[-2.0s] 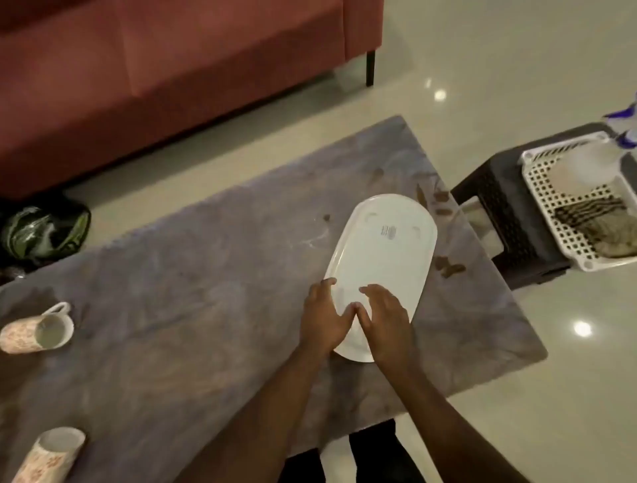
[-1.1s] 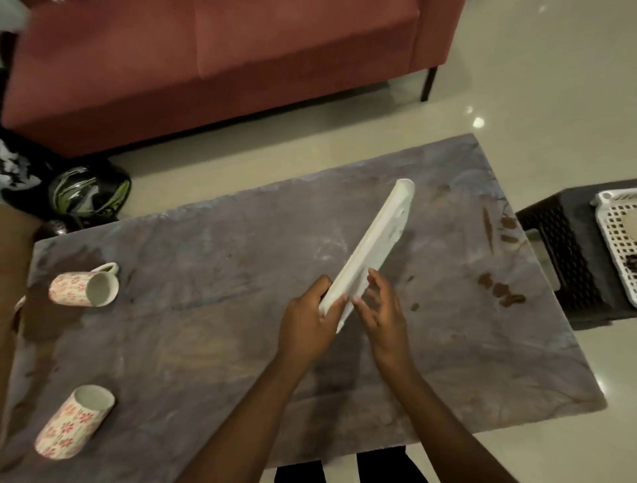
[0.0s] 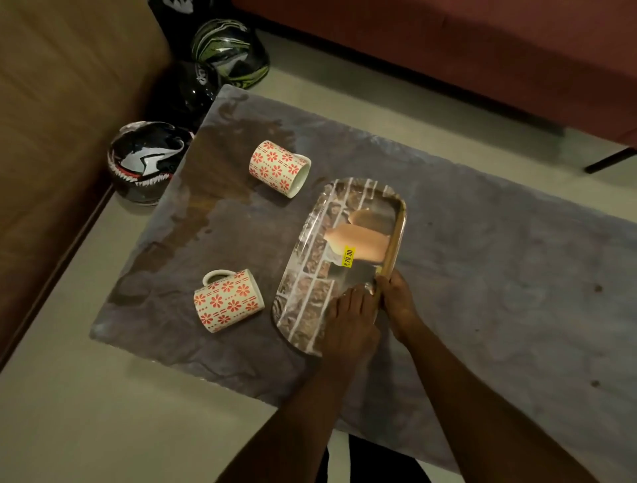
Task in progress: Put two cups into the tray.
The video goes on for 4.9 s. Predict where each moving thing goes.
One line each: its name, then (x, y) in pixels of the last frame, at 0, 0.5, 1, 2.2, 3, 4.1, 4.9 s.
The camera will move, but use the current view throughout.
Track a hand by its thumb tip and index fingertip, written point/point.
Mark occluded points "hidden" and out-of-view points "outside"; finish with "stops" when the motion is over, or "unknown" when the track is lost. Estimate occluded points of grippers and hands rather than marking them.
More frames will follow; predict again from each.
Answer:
white mug with red flowers: (229, 300) (229, 300) (226, 296) (315, 263) (339, 284) stops
white mug with red flowers: (279, 169) (279, 169) (279, 169) (279, 169) (279, 169) (384, 217) (361, 223)
left hand: (370, 327)/(371, 301) (375, 312)/(366, 297) (238, 297)/(214, 272) (325, 284)/(313, 242) (277, 172)/(259, 152) (351, 207)/(357, 218) (310, 237)/(309, 233)
right hand: (378, 276)/(372, 274) (389, 266)/(402, 262) (227, 301)/(236, 276) (325, 263)/(333, 245) (323, 190)/(328, 181) (353, 229)/(354, 199) (391, 273)/(390, 269)

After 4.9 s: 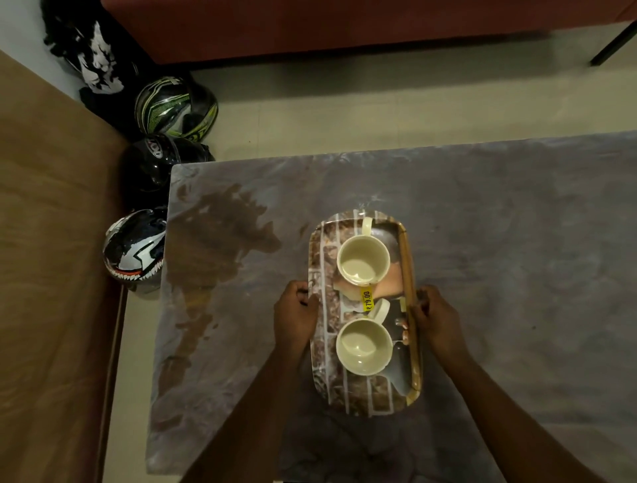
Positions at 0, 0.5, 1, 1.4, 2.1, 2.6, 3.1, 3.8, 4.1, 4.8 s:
oblong serving tray with printed top and white underside: (364, 312) (296, 295) (215, 246) (215, 243) (207, 244) (207, 244) hidden hidden hidden hidden
white mug with red flowers: (364, 346) (288, 322) (192, 258) (191, 256) (182, 264) hidden hidden hidden hidden hidden
white mug with red flowers: (363, 260) (294, 241) (197, 190) (194, 189) (185, 200) hidden hidden hidden hidden hidden
left hand: (316, 296)/(314, 292) (251, 280)/(251, 276) (164, 234)/(167, 226) (167, 236)/(166, 223) (284, 253)/(270, 228) outside outside outside outside outside
right hand: (415, 304)/(413, 300) (344, 286)/(346, 282) (250, 229)/(256, 219) (249, 226)/(255, 217) (328, 258)/(337, 236) outside outside outside outside outside

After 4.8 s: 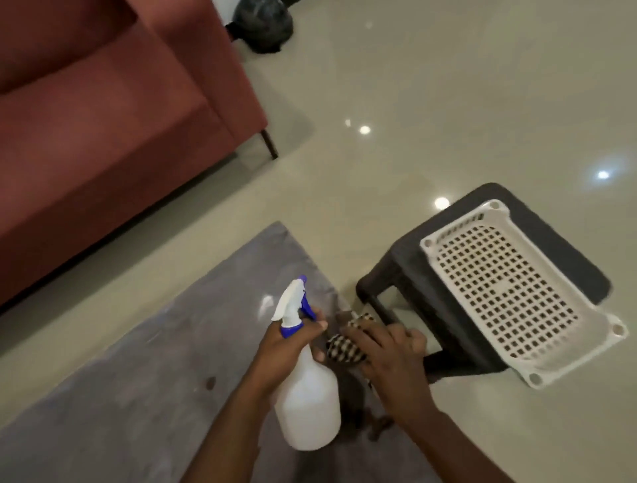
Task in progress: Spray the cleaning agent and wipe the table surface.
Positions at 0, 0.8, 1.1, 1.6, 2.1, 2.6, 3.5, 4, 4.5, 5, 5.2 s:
white spray bottle with blue nozzle: (305, 378) (229, 391) (217, 370) (212, 387) (232, 386) (291, 465) outside outside outside outside outside
checkered cleaning cloth: (356, 344) (296, 279) (278, 302) (288, 275) (268, 240) (348, 409) outside (412, 469) (377, 417) (302, 393) (276, 423)
left hand: (324, 326)/(325, 320) (214, 316)/(223, 332) (198, 297)/(207, 313) (190, 310)/(202, 326) (211, 312)/(225, 328) (274, 379)/(272, 360) outside outside outside/(259, 474) (215, 481)/(219, 464) (202, 455)/(213, 448)
right hand: (353, 363)/(345, 329) (258, 288)/(278, 262) (258, 333)/(244, 292) (266, 295)/(261, 267) (244, 254)/(249, 234) (334, 456)/(311, 429) outside outside/(383, 470) (362, 450)/(357, 412) (268, 424)/(282, 392) (266, 460)/(240, 436)

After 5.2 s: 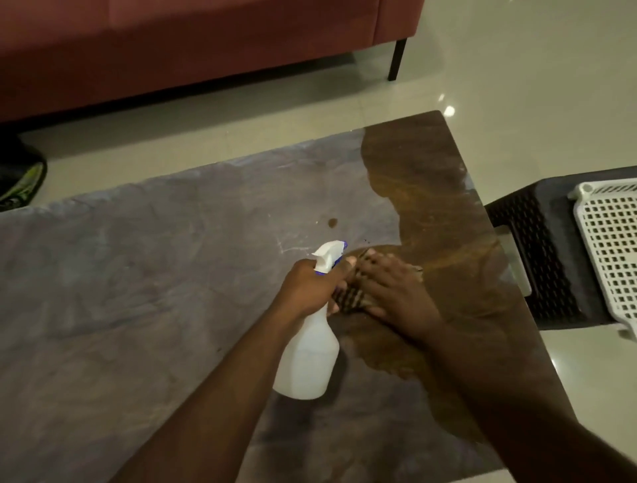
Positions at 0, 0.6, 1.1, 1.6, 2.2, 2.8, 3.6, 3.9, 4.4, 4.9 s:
white spray bottle with blue nozzle: (312, 333) (307, 271) (298, 249) (287, 233) (283, 279) (322, 393) outside outside outside outside
checkered cleaning cloth: (370, 283) (389, 196) (354, 167) (333, 155) (339, 223) (384, 281) (424, 394) (459, 428) (403, 418) (362, 388)
left hand: (348, 257)/(344, 262) (339, 202)/(339, 210) (316, 183)/(317, 186) (307, 166)/(308, 176) (305, 217)/(300, 207) (351, 314)/(350, 317) (378, 430)/(375, 435) (388, 437)/(377, 439) (323, 456)/(311, 420) (296, 409)/(297, 396)
right hand: (364, 300)/(352, 271) (373, 199)/(384, 179) (335, 174)/(340, 154) (316, 164)/(320, 144) (327, 241)/(313, 222) (370, 297)/(374, 265) (405, 403)/(416, 368) (446, 446)/(446, 407) (392, 439)/(396, 396) (347, 400)/(359, 365)

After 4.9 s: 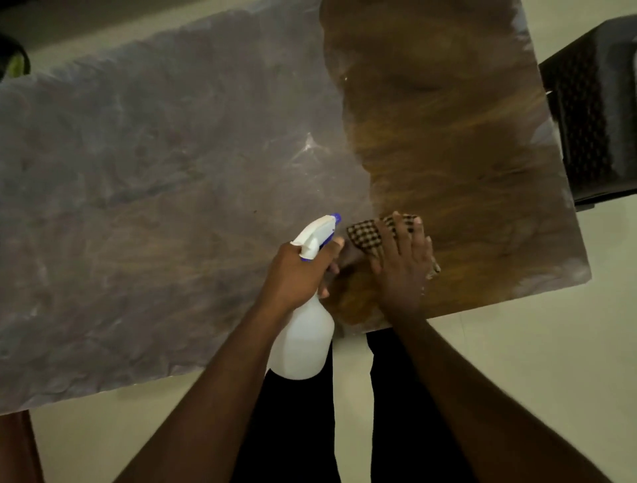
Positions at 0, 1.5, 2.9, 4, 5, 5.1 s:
white spray bottle with blue nozzle: (305, 312) (238, 161) (220, 107) (152, 222) (193, 367) (197, 367)
checkered cleaning cloth: (390, 240) (321, 108) outside (257, 107) (277, 284) (278, 315)
left hand: (339, 236)/(338, 228) (259, 92)/(253, 96) (225, 15)/(233, 37) (165, 144)/(165, 156) (221, 297)/(220, 293) (232, 297)/(229, 280)
right hand: (376, 252)/(388, 219) (304, 121)/(315, 95) (316, 3)/outside (245, 124)/(247, 95) (258, 300)/(261, 270) (254, 336)/(246, 311)

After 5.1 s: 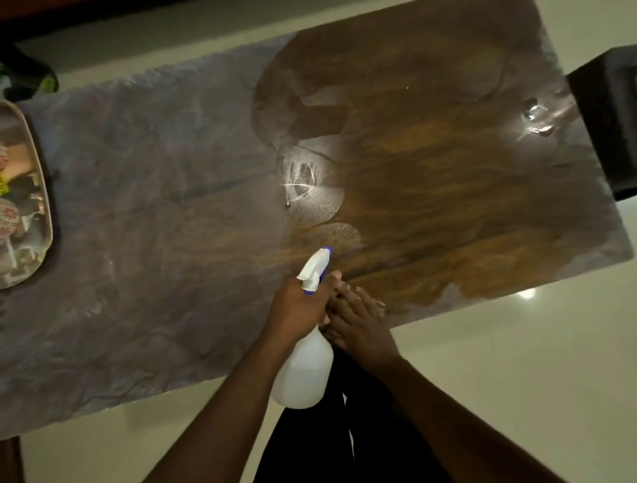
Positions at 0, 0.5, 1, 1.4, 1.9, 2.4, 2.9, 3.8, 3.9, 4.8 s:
white spray bottle with blue nozzle: (307, 342) (298, 348) (226, 358) (187, 311) (161, 254) (177, 186) (201, 152) (174, 140) (175, 152) (90, 265)
checkered cleaning cloth: (354, 302) (338, 310) (288, 323) (258, 257) (248, 211) (237, 146) (247, 107) (267, 47) (215, 68) (208, 187)
left hand: (337, 271)/(332, 257) (314, 276)/(312, 274) (242, 280)/(241, 261) (201, 238)/(207, 224) (185, 182)/(190, 195) (196, 118)/(200, 125) (218, 89)/(224, 95) (183, 89)/(186, 82) (175, 100)/(182, 102) (113, 202)/(101, 211)
right hand: (331, 325)/(323, 299) (314, 333)/(305, 311) (271, 347)/(257, 327) (234, 277)/(235, 246) (223, 233)/(233, 210) (209, 144)/(224, 130) (231, 115)/(239, 100) (249, 56)/(258, 37) (203, 82)/(203, 64) (199, 201)/(201, 173)

